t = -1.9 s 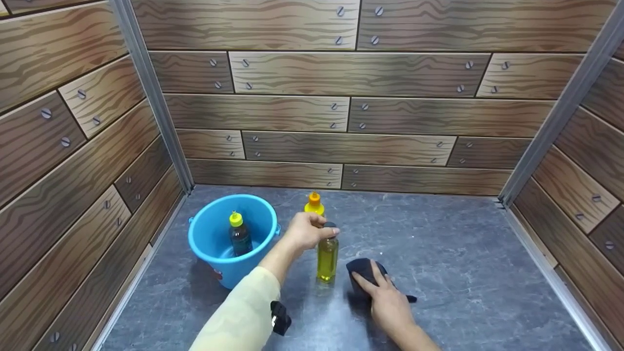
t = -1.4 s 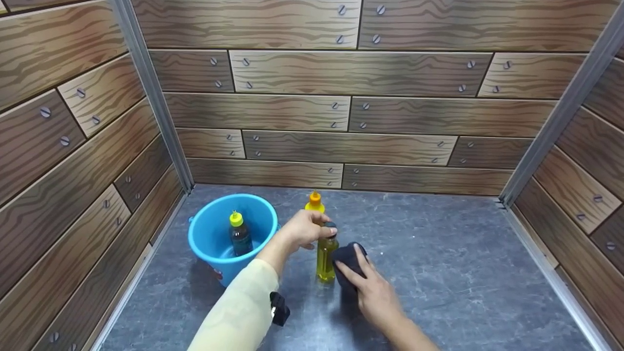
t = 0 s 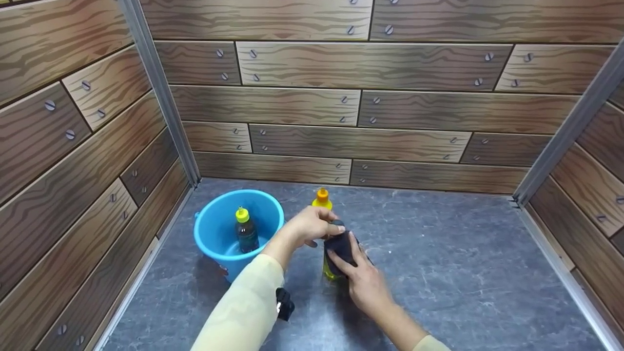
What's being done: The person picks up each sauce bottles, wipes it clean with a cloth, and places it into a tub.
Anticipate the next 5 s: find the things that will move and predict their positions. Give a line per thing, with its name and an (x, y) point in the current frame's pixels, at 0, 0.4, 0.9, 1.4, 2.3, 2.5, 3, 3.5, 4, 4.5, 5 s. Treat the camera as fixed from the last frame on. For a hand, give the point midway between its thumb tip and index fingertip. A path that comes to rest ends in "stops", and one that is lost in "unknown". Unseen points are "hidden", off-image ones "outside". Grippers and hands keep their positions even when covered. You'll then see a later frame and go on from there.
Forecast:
black cloth: (341, 252) (340, 253) (341, 256) (342, 265) (348, 277) (351, 278) (356, 280) (364, 280) (370, 275) (360, 260) (349, 251)
right hand: (347, 264) (346, 266) (346, 267) (346, 274) (347, 286) (349, 289) (351, 291) (361, 288) (373, 283) (365, 269) (353, 265)

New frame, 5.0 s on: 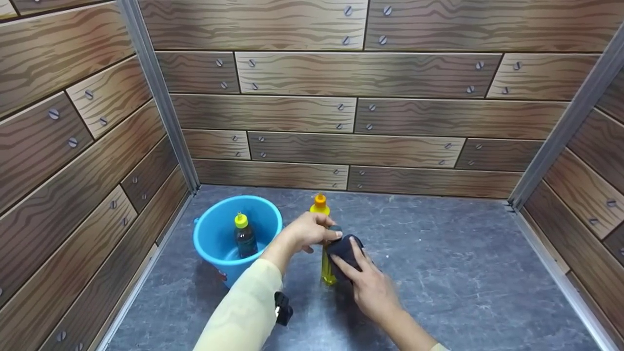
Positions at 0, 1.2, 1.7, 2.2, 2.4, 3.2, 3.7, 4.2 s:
black cloth: (346, 255) (337, 255) (337, 258) (340, 266) (340, 270) (347, 282) (352, 286) (367, 284)
right hand: (350, 269) (343, 268) (343, 269) (343, 277) (343, 280) (345, 293) (347, 295) (365, 291)

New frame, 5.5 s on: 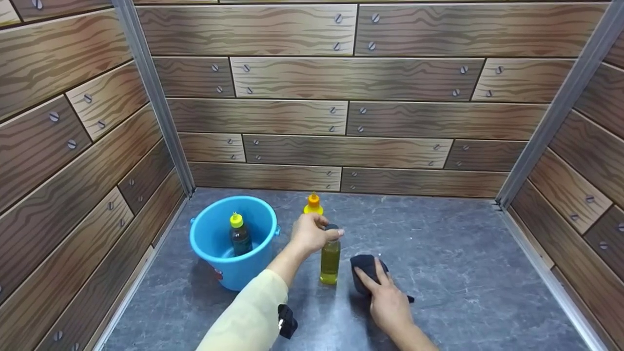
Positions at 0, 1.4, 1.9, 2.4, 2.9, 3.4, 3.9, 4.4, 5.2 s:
black cloth: (368, 273) (337, 255) (333, 252) (332, 252) (331, 254) (333, 271) (339, 279) (346, 280) (359, 277)
right hand: (372, 283) (342, 268) (340, 263) (339, 266) (338, 268) (338, 279) (340, 289) (341, 294) (360, 285)

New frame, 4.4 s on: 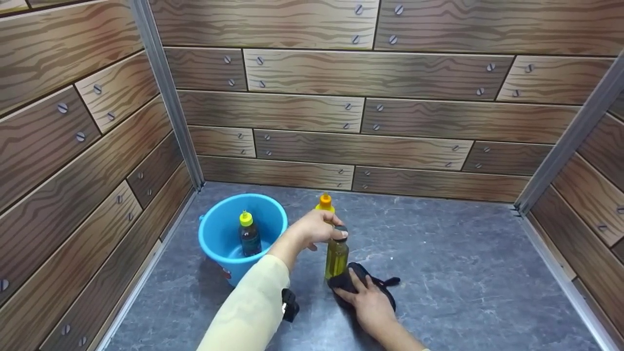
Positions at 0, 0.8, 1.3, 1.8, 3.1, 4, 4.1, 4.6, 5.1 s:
black cloth: (357, 284) (370, 282) (365, 264) (353, 258) (343, 256) (347, 277) (348, 280) (355, 284) (357, 285)
right hand: (351, 298) (372, 290) (370, 273) (358, 272) (350, 270) (349, 289) (349, 291) (350, 296) (353, 298)

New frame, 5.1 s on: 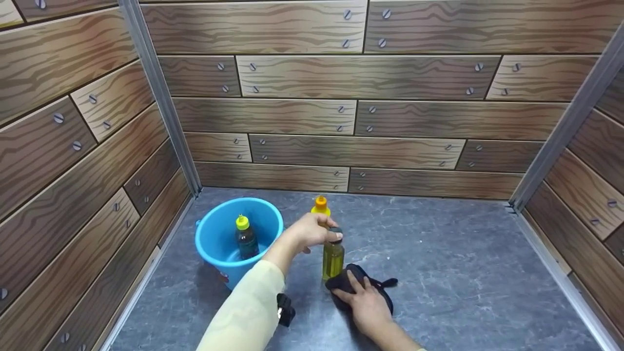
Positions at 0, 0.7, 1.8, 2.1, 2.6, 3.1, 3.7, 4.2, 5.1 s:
black cloth: (354, 286) (370, 286) (374, 282) (373, 280) (361, 272) (349, 263) (342, 258) (342, 260) (343, 273)
right hand: (350, 299) (375, 295) (381, 292) (378, 289) (366, 281) (354, 275) (348, 270) (348, 273) (347, 285)

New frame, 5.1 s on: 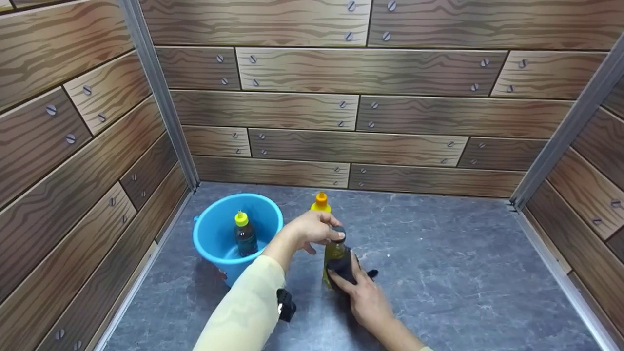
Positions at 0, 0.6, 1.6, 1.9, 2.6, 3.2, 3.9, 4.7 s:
black cloth: (343, 271) (348, 283) (362, 287) (367, 285) (362, 267) (349, 255) (343, 253) (342, 255)
right hand: (347, 283) (347, 293) (358, 297) (368, 292) (366, 277) (356, 270) (349, 267) (347, 270)

